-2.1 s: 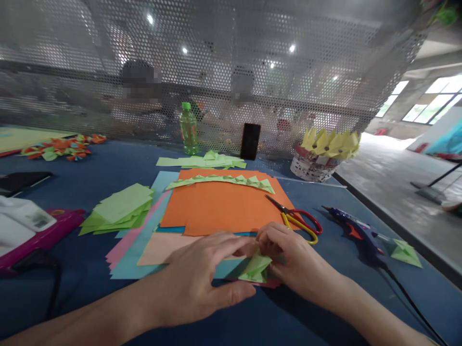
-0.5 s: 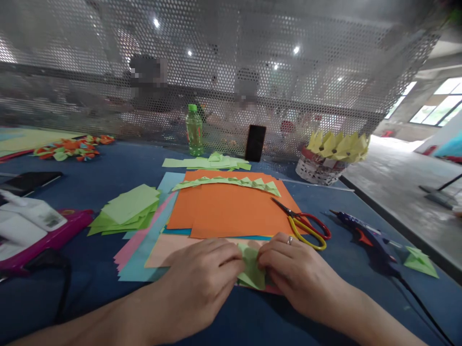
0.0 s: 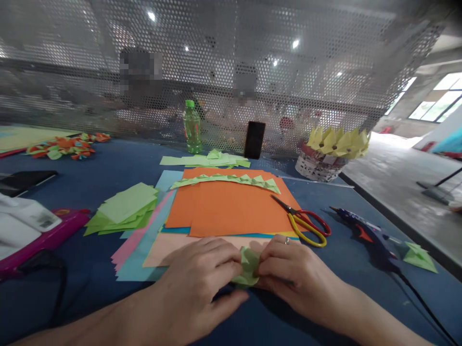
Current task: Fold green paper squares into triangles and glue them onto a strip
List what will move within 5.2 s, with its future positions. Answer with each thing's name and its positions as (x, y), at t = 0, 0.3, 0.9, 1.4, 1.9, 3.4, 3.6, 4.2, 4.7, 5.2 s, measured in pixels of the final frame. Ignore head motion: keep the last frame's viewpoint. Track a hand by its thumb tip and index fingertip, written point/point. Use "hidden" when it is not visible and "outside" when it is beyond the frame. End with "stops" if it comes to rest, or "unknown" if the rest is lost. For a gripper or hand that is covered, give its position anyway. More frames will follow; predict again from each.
folded green paper triangle: (248, 266) (248, 263) (246, 262) (245, 262) (245, 262) (249, 262) (248, 263) (248, 264) (239, 265) (239, 242)
left hand: (242, 290)/(248, 281) (235, 270)/(239, 279) (234, 262)/(226, 273) (231, 260)/(223, 272) (231, 261)/(222, 268) (225, 279)/(247, 272) (229, 292)/(244, 276) (230, 303)/(238, 291) (237, 251)/(234, 252) (241, 254)/(227, 258)
right hand: (256, 279)/(255, 284) (255, 278)/(253, 273) (264, 266)/(271, 274) (265, 264)/(270, 272) (265, 264)/(269, 270) (274, 270)/(273, 265) (274, 270)/(272, 265) (263, 258)/(257, 257) (255, 264)/(253, 255) (242, 248)/(248, 243)

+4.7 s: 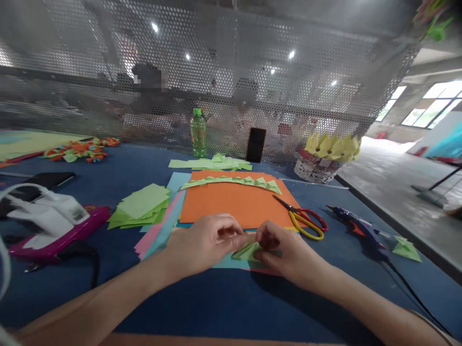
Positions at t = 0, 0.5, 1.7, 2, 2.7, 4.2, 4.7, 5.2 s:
folded green paper triangle: (248, 253) (247, 233) (244, 248) (243, 249) (244, 250) (242, 250) (242, 246) (243, 251)
left hand: (246, 239)/(242, 242) (250, 241)/(237, 247) (239, 241)/(245, 243) (239, 241)/(241, 248) (231, 251)/(234, 262) (223, 260)/(227, 272) (234, 265)/(245, 268) (233, 260)/(245, 271)
right hand: (261, 254)/(259, 245) (250, 238)/(254, 234) (260, 249)/(254, 246) (260, 248)/(253, 247) (256, 253)/(255, 262) (260, 260)/(255, 267) (256, 265)/(251, 268) (257, 266)/(251, 268)

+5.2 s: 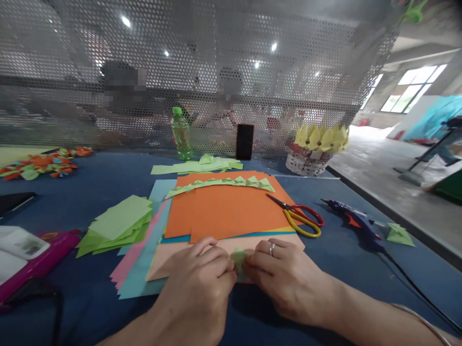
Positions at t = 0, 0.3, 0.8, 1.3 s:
folded green paper triangle: (239, 261) (243, 260) (244, 253) (247, 258)
left hand: (227, 276)/(242, 286) (224, 273)/(238, 290) (232, 280)/(253, 266) (255, 206)/(259, 208)
right hand: (255, 277)/(249, 279) (261, 271)/(254, 277) (270, 241)/(258, 250) (280, 190)/(280, 189)

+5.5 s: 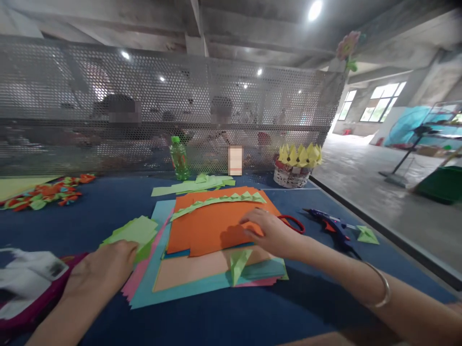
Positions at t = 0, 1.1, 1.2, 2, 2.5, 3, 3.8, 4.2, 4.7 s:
folded green paper triangle: (239, 263) (239, 263) (239, 263) (239, 263) (241, 258) (236, 248) (230, 248) (236, 257) (234, 245)
light green paper square: (136, 233) (137, 235) (138, 235) (148, 242) (138, 246) stops
left hand: (138, 246)/(135, 263) (132, 243)/(128, 261) (133, 243)/(129, 262) (161, 250)/(150, 246) (244, 269)/(236, 257) (245, 259)/(238, 255) (235, 262)/(235, 238) (229, 262)/(243, 247) (237, 244)/(237, 255)
right hand: (244, 231)/(239, 227) (282, 221)/(283, 226) (283, 225)/(287, 228) (285, 228)/(285, 225) (288, 220)/(289, 219) (341, 225)/(350, 237) (323, 223)/(343, 239) (326, 224)/(343, 238) (329, 224)/(340, 240)

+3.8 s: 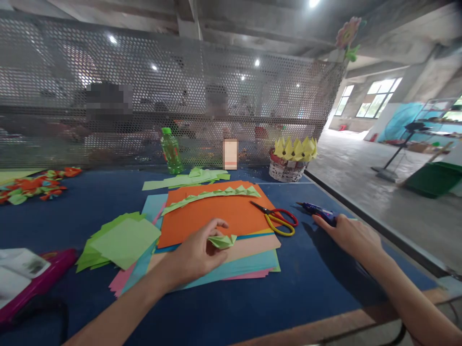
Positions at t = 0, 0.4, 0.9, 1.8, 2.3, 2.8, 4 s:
folded green paper triangle: (222, 241) (229, 251) (226, 239) (221, 239) (220, 243) stops
blue hot glue gun: (323, 214) (323, 215) (328, 213) (259, 205) (260, 214) (257, 218) (259, 221)
left hand: (227, 255)/(228, 231) (221, 256)/(236, 240) (229, 238)/(229, 248) (234, 248)/(226, 246) (226, 248)/(221, 234) (230, 246)/(224, 239) (229, 245)/(223, 238)
right hand: (316, 216)/(335, 232) (318, 217)/(334, 231) (322, 217)/(332, 233) (259, 221)/(273, 224) (267, 231)/(279, 236) (270, 231)/(273, 235) (272, 232)/(273, 237)

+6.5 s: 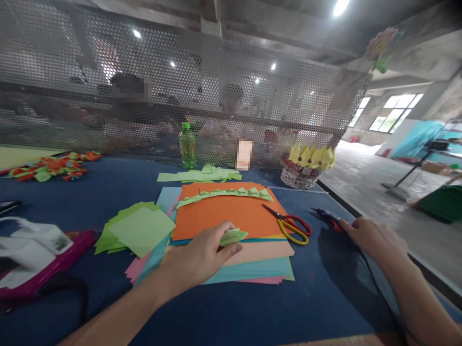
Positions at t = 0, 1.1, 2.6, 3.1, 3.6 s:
folded green paper triangle: (232, 236) (226, 250) (229, 243) stops
blue hot glue gun: (331, 219) (339, 226) stops
left hand: (241, 244)/(233, 233) (236, 269)/(229, 264) (238, 255)/(232, 253) stops
right hand: (339, 219)/(350, 234) (209, 213)/(205, 218) (288, 222)/(287, 226) stops

